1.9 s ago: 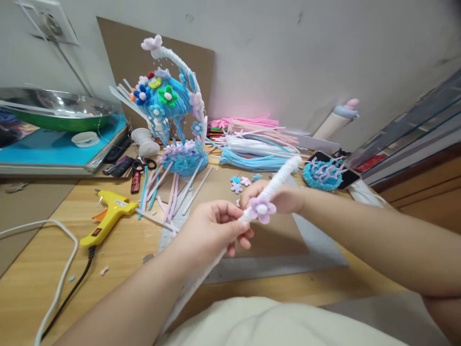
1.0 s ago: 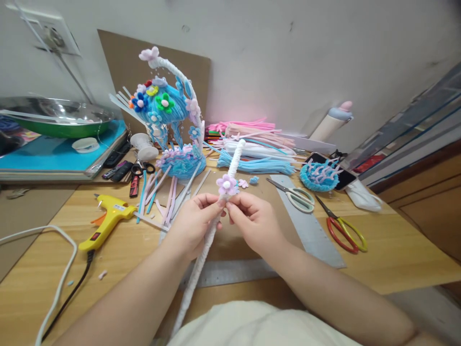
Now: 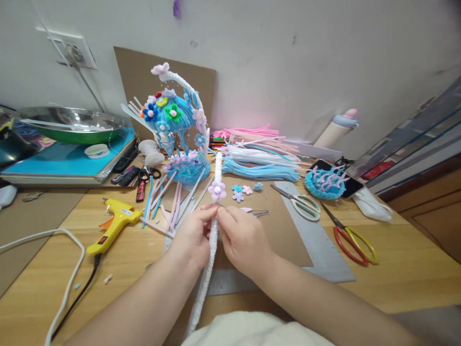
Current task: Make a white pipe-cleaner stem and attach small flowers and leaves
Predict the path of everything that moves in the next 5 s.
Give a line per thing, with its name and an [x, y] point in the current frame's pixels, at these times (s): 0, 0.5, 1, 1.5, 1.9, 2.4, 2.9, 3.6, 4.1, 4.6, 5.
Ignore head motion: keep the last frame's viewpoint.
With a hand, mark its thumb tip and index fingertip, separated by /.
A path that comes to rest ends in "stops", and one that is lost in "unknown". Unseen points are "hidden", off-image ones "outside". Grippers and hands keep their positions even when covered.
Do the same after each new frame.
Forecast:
white wrapped stem with lilac flower: [213, 240] [214, 239] [214, 237] [216, 233] [229, 236] [233, 244] [243, 262] [225, 242] [215, 224] [208, 230] [210, 235]
left hand: [221, 209]/[215, 207] [223, 206]/[219, 204] [229, 210]/[225, 207] [232, 206]/[227, 204] [242, 212]/[238, 215] [247, 221]/[243, 235] [257, 240]/[252, 256] [241, 222]/[237, 236] [224, 214]/[224, 225] [219, 212]/[222, 221] [224, 214]/[227, 223]
right hand: [221, 222]/[217, 223] [224, 223]/[217, 210] [230, 231]/[220, 216] [236, 212]/[225, 203] [238, 204]/[231, 205] [264, 188]/[248, 189] [276, 198]/[265, 198] [270, 173]/[257, 176] [248, 150]/[245, 147] [235, 152]/[235, 152] [263, 99]/[254, 101]

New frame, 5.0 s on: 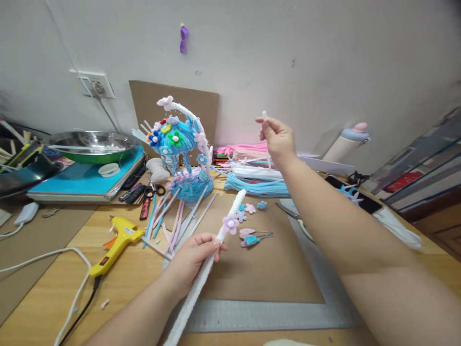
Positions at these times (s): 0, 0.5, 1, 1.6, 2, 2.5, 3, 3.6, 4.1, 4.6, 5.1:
white wrapped stem with lilac flower: [208, 263] [208, 256] [211, 263] [211, 265] [208, 267] [216, 281] [223, 281] [211, 279] [221, 287] [200, 262] [205, 263]
single white pipe cleaner: [269, 157] [336, 190] [284, 220] [291, 218] [289, 222] [283, 185] [234, 265] [289, 228] [230, 271] [281, 244] [282, 259]
left hand: [223, 240]/[227, 249] [218, 239]/[224, 250] [220, 242]/[225, 256] [221, 242]/[230, 261] [220, 246]/[228, 254] [238, 267]/[235, 282] [235, 276]/[235, 295] [232, 264]/[225, 284] [234, 284]/[229, 308] [216, 245]/[217, 260] [220, 242]/[222, 250]
right hand: [263, 122]/[255, 122] [278, 222]/[272, 229] [248, 236]/[246, 242] [240, 239]/[238, 241] [238, 240]/[238, 241] [240, 269]/[250, 270] [236, 261]/[236, 260] [239, 270]/[246, 276] [228, 268]/[231, 268] [223, 255]/[227, 267] [230, 260]/[224, 263]

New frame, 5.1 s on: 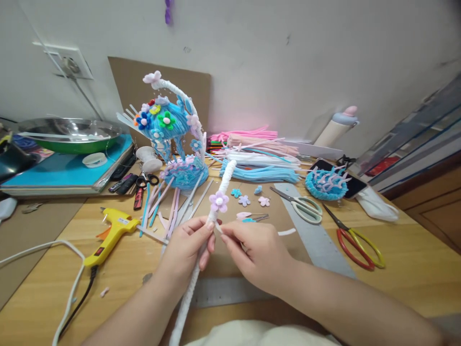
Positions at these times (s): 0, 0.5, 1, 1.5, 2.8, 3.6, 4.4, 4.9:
white wrapped stem with lilac flower: [204, 243] [216, 244] [216, 241] [212, 237] [212, 241] [213, 243] stops
single white pipe cleaner: [279, 234] [276, 275] [269, 257] [273, 255] [264, 251] [265, 257] stops
blue pipe-cleaner leaf on wire: [249, 221] [249, 221] [250, 220] [254, 206] [262, 207] [261, 209] [258, 212] [260, 208]
left hand: [218, 222]/[220, 231] [229, 232]/[232, 237] [228, 229]/[231, 234] [226, 226]/[229, 232] [225, 226]/[224, 239] [228, 228]/[223, 248] [229, 229]/[225, 248] [228, 227]/[227, 242]
right hand: [229, 239]/[223, 243] [276, 210]/[274, 218] [256, 223]/[254, 220] [259, 211]/[256, 209] [250, 214]/[251, 215] [250, 213]/[248, 213] [245, 216]/[247, 216] [248, 211]/[248, 213]

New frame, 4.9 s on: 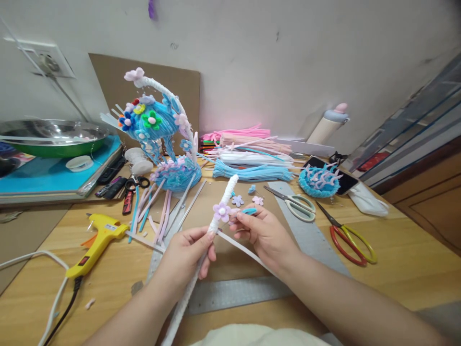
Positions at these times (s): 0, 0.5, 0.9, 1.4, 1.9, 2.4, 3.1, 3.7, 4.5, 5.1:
white wrapped stem with lilac flower: [204, 251] [207, 251] [208, 252] [208, 253] [208, 253] [208, 254] [207, 253] [205, 252] [200, 248] [212, 244]
single white pipe cleaner: [256, 259] [252, 254] [255, 254] [260, 256] [254, 261] [257, 262] [261, 267] [261, 268] [283, 253] [282, 269]
blue pipe-cleaner leaf on wire: [249, 211] [245, 217] [244, 216] [250, 216] [241, 226] [245, 220] [243, 218] [239, 224] [241, 194] [245, 200]
left hand: [218, 232]/[218, 247] [221, 234]/[221, 245] [222, 235]/[222, 245] [223, 235]/[224, 244] [221, 233]/[221, 248] [221, 235]/[224, 243] [221, 234]/[223, 243] [219, 232]/[220, 244] [219, 208]/[219, 216] [228, 211]/[229, 218]
right hand: [239, 214]/[239, 216] [232, 220]/[236, 220] [230, 221]/[236, 221] [234, 220]/[241, 220] [224, 234]/[234, 229] [230, 225]/[238, 222] [231, 225]/[230, 225] [228, 234]/[230, 225] [233, 208]/[227, 207] [227, 206]/[224, 212]

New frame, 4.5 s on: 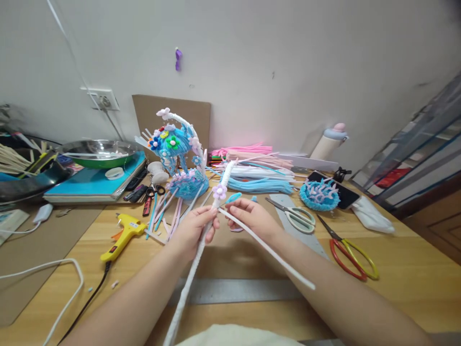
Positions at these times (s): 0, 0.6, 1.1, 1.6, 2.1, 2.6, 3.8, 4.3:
white wrapped stem with lilac flower: [203, 240] [213, 240] [213, 241] [213, 242] [210, 236] [210, 231] [213, 236] [212, 236]
single white pipe cleaner: [269, 249] [270, 265] [264, 257] [262, 257] [260, 226] [256, 250] [250, 247] [248, 247]
blue pipe-cleaner leaf on wire: [233, 198] [238, 205] [238, 203] [238, 204] [251, 213] [262, 221] stops
blue flowered pipe-cleaner ornament with white arch: [179, 157] [179, 157] [179, 157] [179, 157] [179, 157] [179, 157] [171, 145] [179, 148]
left hand: [219, 210]/[219, 217] [227, 213]/[228, 221] [228, 214]/[228, 222] [229, 214]/[229, 221] [225, 212]/[225, 218] [222, 218]/[223, 227] [223, 222]/[225, 231] [223, 223]/[225, 232]
right hand: [230, 210]/[227, 210] [226, 209]/[225, 216] [227, 212]/[227, 215] [227, 211]/[227, 214] [255, 192]/[255, 196] [261, 214]/[263, 216] [187, 117]/[184, 117] [196, 119]/[191, 120]

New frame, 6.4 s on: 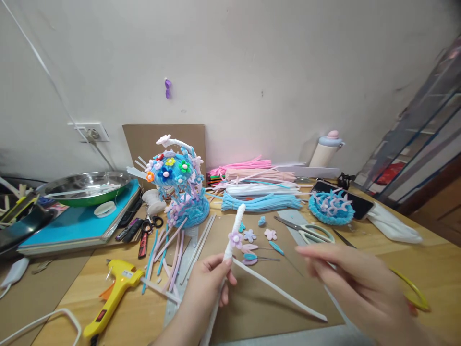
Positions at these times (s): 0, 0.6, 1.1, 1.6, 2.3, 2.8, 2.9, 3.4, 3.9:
white wrapped stem with lilac flower: [223, 273] [238, 282] [241, 296] [247, 306] [247, 313] [248, 312] [247, 313] [249, 314] [246, 311]
single white pipe cleaner: [279, 291] [255, 279] outside outside hidden hidden hidden hidden hidden
left hand: [236, 256]/[236, 264] [252, 269]/[254, 278] [256, 273]/[257, 286] [263, 280]/[259, 293] [260, 280]/[266, 294] [256, 280]/[263, 297] [256, 281]/[268, 301] [258, 283]/[258, 291] [261, 281]/[262, 294]
right hand: [316, 266]/[298, 255] [256, 279]/[258, 287] [260, 277]/[263, 285] [257, 280]/[254, 282] [257, 280]/[256, 293] [260, 281]/[256, 293] [259, 282]/[259, 298] [260, 281]/[256, 291] [260, 282]/[254, 290]

